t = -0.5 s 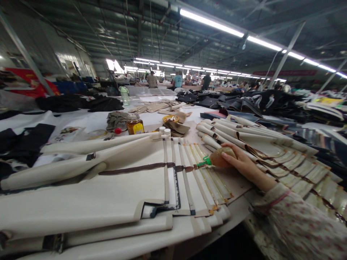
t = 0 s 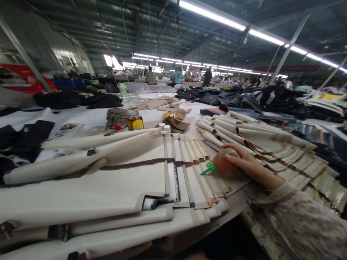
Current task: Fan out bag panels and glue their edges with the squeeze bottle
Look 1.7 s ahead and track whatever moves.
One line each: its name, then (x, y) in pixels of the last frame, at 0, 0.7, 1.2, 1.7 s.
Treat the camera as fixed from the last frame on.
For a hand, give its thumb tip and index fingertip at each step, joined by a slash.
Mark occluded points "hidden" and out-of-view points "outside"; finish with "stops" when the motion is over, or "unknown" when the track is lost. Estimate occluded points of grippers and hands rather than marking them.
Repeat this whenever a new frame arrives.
amber glue squeeze bottle with green nozzle: (224, 161) (235, 173) (242, 178) (243, 185)
right hand: (224, 155)/(221, 148) (238, 169)/(231, 159) (244, 174)/(238, 162) (245, 187)/(236, 167)

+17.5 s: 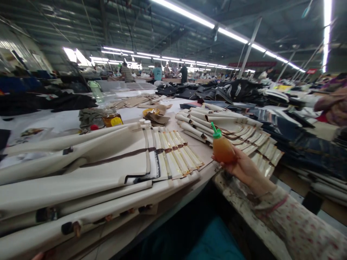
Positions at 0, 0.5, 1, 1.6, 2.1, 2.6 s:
amber glue squeeze bottle with green nozzle: (222, 148) (218, 167) (225, 156) (235, 147) (250, 142) (202, 133)
right hand: (228, 146)/(219, 147) (226, 155)/(213, 158) (236, 151)/(221, 146) (260, 145)/(243, 141) (263, 142)/(240, 134) (204, 120)/(200, 120)

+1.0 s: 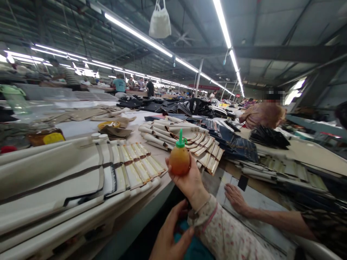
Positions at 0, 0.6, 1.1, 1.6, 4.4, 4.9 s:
amber glue squeeze bottle with green nozzle: (179, 158) (185, 150) (191, 144) (158, 141) (205, 245) hidden
left hand: (199, 226)/(191, 201) outside outside/(222, 235) outside unknown
right hand: (187, 153)/(176, 151) (198, 145)/(189, 144) (198, 143)/(184, 139) (157, 130)/(157, 130) (222, 252)/(197, 237) outside

